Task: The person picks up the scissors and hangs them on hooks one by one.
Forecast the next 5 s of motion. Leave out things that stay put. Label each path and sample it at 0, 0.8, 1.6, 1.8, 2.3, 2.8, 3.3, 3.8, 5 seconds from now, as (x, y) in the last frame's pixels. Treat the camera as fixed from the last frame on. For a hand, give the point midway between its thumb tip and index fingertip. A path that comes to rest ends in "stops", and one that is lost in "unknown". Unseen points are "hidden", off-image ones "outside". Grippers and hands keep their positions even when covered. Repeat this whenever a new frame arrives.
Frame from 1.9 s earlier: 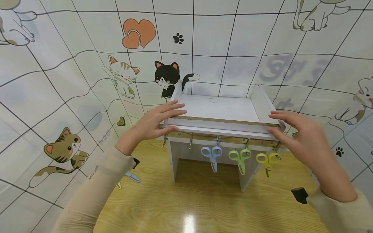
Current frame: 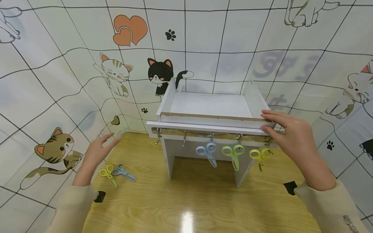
blue scissors: (124, 172) (124, 172) (124, 172) (124, 172) (127, 173) (128, 170) (131, 168) (131, 161) (128, 129)
left hand: (118, 136) (116, 167) (128, 174) (129, 174) (131, 176) (130, 177) (133, 175) (133, 165) (133, 139)

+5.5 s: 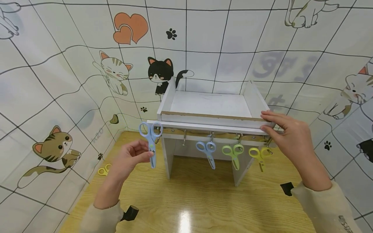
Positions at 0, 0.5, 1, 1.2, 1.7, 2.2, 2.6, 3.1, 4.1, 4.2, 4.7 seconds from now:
blue scissors: (152, 141) (175, 153) (178, 154) (179, 154) (182, 150) stops
left hand: (155, 152) (176, 162) (179, 164) (181, 165) (175, 167) (151, 166) (132, 164) (115, 167) (110, 180) stops

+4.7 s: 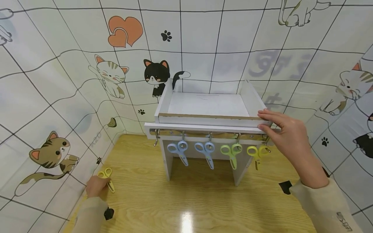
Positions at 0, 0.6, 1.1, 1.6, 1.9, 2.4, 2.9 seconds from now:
yellow scissors: (108, 179) (112, 177) (115, 160) (117, 144) (125, 142) (139, 148) (151, 153)
left hand: (109, 183) (114, 179) (119, 162) (124, 146) (131, 144) (143, 151) (153, 156)

